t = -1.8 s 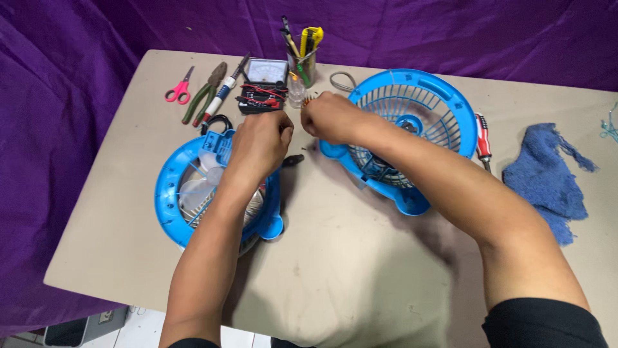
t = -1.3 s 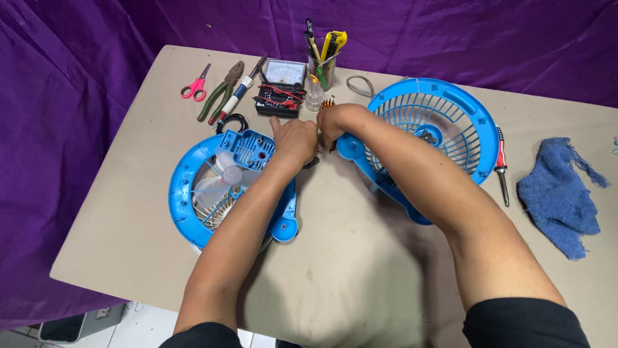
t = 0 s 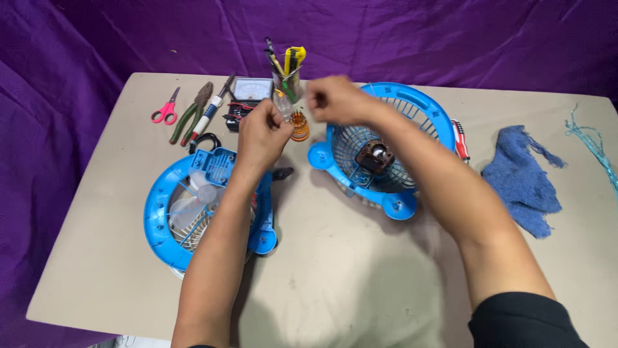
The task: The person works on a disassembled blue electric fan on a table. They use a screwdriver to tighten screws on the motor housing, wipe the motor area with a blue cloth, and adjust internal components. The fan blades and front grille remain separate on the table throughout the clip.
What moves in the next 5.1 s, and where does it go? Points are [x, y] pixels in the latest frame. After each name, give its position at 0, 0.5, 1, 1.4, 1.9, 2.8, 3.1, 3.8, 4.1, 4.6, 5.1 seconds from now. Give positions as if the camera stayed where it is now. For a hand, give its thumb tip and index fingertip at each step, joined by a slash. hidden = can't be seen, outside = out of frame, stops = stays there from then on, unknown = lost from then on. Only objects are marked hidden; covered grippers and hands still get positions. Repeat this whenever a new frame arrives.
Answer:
left hand: [286, 125]/[276, 125] [381, 129]/[382, 123] [385, 144]/[396, 139] stops
right hand: [315, 114]/[314, 106] [410, 127]/[407, 125] [413, 130]/[408, 128] [405, 135]/[400, 134] [406, 137]/[405, 138] [412, 146]/[409, 141] [412, 143]/[410, 141] [413, 142]/[410, 141] [413, 143]/[409, 139] [413, 143]/[405, 141] [410, 142]/[402, 140]

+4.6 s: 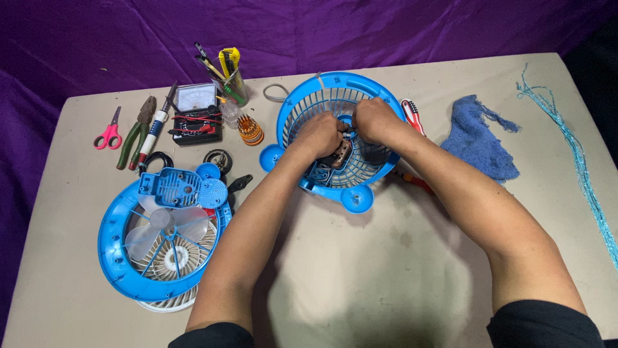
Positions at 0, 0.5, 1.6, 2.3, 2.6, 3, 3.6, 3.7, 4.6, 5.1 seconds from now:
screwdriver with stars-and-stripes handle: [416, 126] [416, 126] [437, 114] [497, 74] [487, 62] [448, 61] [419, 69] [419, 69] [403, 74] [400, 75]
left hand: [337, 135]/[346, 129] [337, 135]/[345, 128] [339, 137]/[354, 130] [332, 118]/[332, 118] [335, 109]/[339, 116] [346, 125]/[348, 121] stops
right hand: [364, 127]/[356, 125] [361, 126]/[354, 125] [421, 105]/[432, 105] [461, 67]/[461, 67] [455, 54]/[446, 62] [416, 63]/[411, 68] [385, 79]/[395, 72] [386, 78]/[395, 73] [370, 88]/[382, 76] [370, 89]/[381, 77]

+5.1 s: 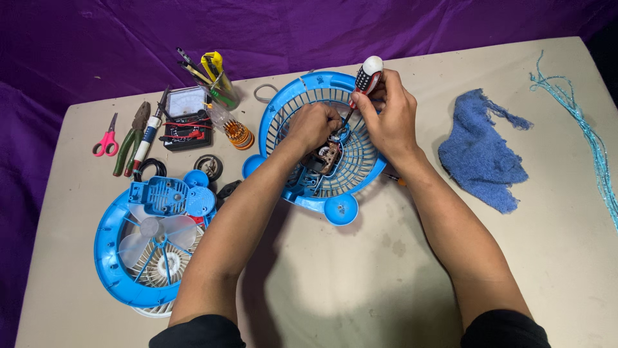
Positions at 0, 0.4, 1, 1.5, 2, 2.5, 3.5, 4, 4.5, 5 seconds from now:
screwdriver with stars-and-stripes handle: [358, 95] [359, 95] [359, 93] [346, 90] [335, 85] [338, 90] [333, 91] [344, 97] [334, 88] [343, 94]
right hand: [357, 92]/[369, 79] [358, 92]/[369, 80] [358, 92]/[368, 80] [344, 91]/[351, 53] [336, 90]/[331, 36] [332, 84]/[334, 43] [311, 80]/[318, 57] [332, 82]/[343, 63] [312, 65]/[317, 42] [328, 64]/[341, 56]

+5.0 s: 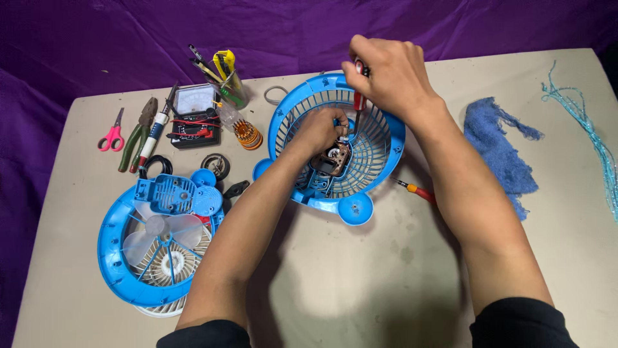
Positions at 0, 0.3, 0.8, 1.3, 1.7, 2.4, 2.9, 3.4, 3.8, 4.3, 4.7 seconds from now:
screwdriver with stars-and-stripes handle: [359, 96] [366, 96] [357, 105] [367, 96] [374, 92] [376, 94] [374, 93] [375, 100] [372, 104] stops
left hand: [347, 131]/[345, 126] [349, 131]/[347, 124] [349, 129]/[347, 120] [347, 128]/[349, 118] [351, 125]/[353, 119] [349, 125]/[350, 122] [348, 118]/[348, 120] [351, 120]/[350, 121] stops
right hand: [346, 65]/[359, 58] [359, 63]/[372, 62] [345, 84]/[355, 79] [365, 64]/[376, 64] [377, 57]/[388, 55] [377, 58]/[390, 60] [376, 60]/[388, 59] [376, 71]/[390, 71] [374, 77]/[385, 75] [375, 82]/[387, 78] [374, 83]/[387, 79]

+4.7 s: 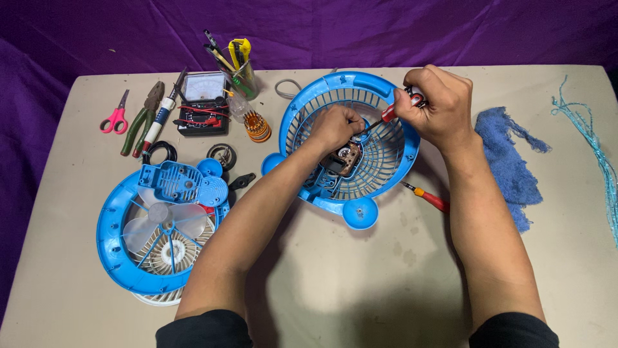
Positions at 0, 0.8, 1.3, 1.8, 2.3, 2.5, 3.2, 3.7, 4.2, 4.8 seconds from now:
screwdriver with stars-and-stripes handle: [392, 111] [389, 110] [383, 104] [376, 97] [375, 99] [366, 101] [369, 107] [383, 101] [383, 105] [383, 106]
right hand: [394, 88]/[407, 85] [387, 84]/[400, 82] [382, 72]/[396, 71] [353, 70]/[378, 54] [350, 82]/[371, 62] [366, 90]/[359, 68] [365, 91]/[361, 74] [370, 78]/[386, 64] [381, 81]/[389, 71] [375, 94]/[379, 65]

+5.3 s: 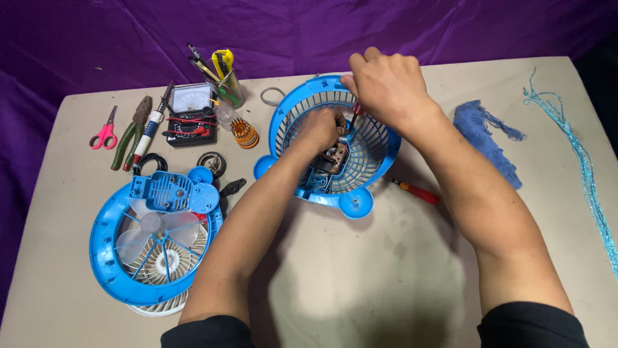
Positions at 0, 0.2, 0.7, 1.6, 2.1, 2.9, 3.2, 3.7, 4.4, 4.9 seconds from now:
screwdriver with stars-and-stripes handle: [358, 105] [346, 102] [351, 104] [349, 108] [355, 106] [361, 110] [359, 112] [370, 98] [399, 72] [389, 79]
left hand: [343, 132]/[343, 126] [343, 132]/[343, 124] [343, 132]/[342, 126] [342, 129]/[341, 124] [344, 132]/[344, 124] [344, 131]/[344, 125] [343, 129]/[345, 124] [345, 131]/[345, 126] [321, 103]/[334, 96] [328, 107]/[329, 111]
right hand: [348, 81]/[364, 70] [342, 103]/[339, 76] [340, 93]/[343, 73] [345, 95]/[344, 80] [353, 96]/[352, 79] [358, 100]/[361, 85] [356, 96]/[372, 89] [363, 77]/[383, 69] [430, 50]/[427, 66] [413, 62]/[413, 70]

